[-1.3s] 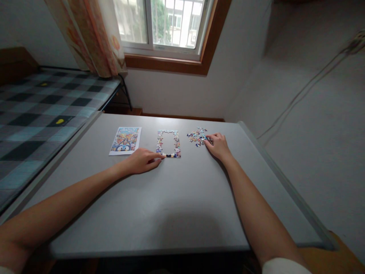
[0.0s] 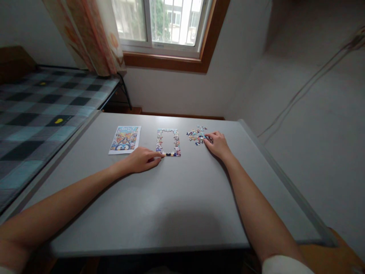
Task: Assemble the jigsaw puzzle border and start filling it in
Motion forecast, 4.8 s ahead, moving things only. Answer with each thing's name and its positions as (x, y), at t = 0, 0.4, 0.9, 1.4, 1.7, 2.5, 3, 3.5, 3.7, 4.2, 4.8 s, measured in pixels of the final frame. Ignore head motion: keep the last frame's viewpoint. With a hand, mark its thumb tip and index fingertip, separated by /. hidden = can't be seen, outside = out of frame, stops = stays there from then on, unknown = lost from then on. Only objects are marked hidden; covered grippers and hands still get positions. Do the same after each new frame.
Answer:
right hand: (204, 139)/(204, 136) (204, 140)/(204, 136) (204, 140)/(203, 136) (199, 141)/(198, 135) stops

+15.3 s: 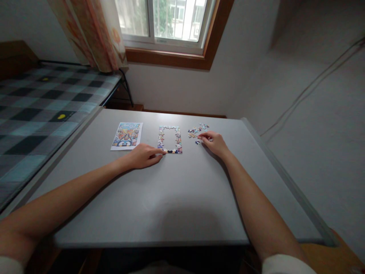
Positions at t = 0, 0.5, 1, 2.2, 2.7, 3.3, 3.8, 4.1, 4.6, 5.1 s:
right hand: (201, 138)/(198, 138) (197, 142)/(197, 143) (203, 136)/(198, 135) (196, 141)/(194, 137) (195, 141)/(196, 135) (191, 144)/(192, 129) (191, 143)/(191, 131) (196, 139)/(196, 130) stops

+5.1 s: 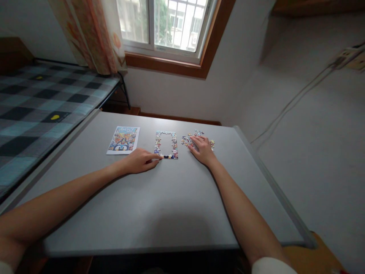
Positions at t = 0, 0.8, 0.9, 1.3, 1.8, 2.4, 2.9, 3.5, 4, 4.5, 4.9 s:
left hand: (157, 162)/(162, 160) (156, 160)/(162, 153) (155, 159)/(159, 155) (156, 162)/(145, 166) stops
right hand: (189, 146)/(189, 138) (193, 143)/(193, 137) (195, 143)/(194, 136) (210, 138)/(206, 134) (205, 142)/(204, 141) (204, 147)/(201, 142) (201, 147)/(198, 147) (197, 150)/(195, 148) (199, 150)/(196, 148) stops

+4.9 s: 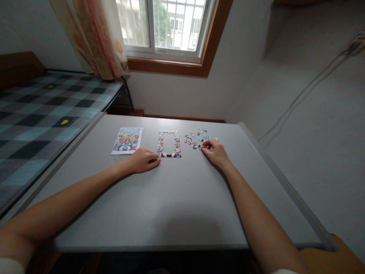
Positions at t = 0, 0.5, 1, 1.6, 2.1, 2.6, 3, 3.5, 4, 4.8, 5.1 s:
dark multicolored puzzle piece: (201, 146) (189, 135) (174, 136) (173, 139) (171, 142) (169, 145) stops
right hand: (202, 148)/(202, 147) (191, 137)/(190, 135) (175, 137)/(177, 135) (176, 139)/(177, 137) (175, 142)/(174, 141) (174, 145)/(169, 146) (174, 144)/(169, 144) (176, 145)/(171, 148) (175, 146)/(171, 150) (172, 148)/(168, 148) (171, 148)/(168, 149)

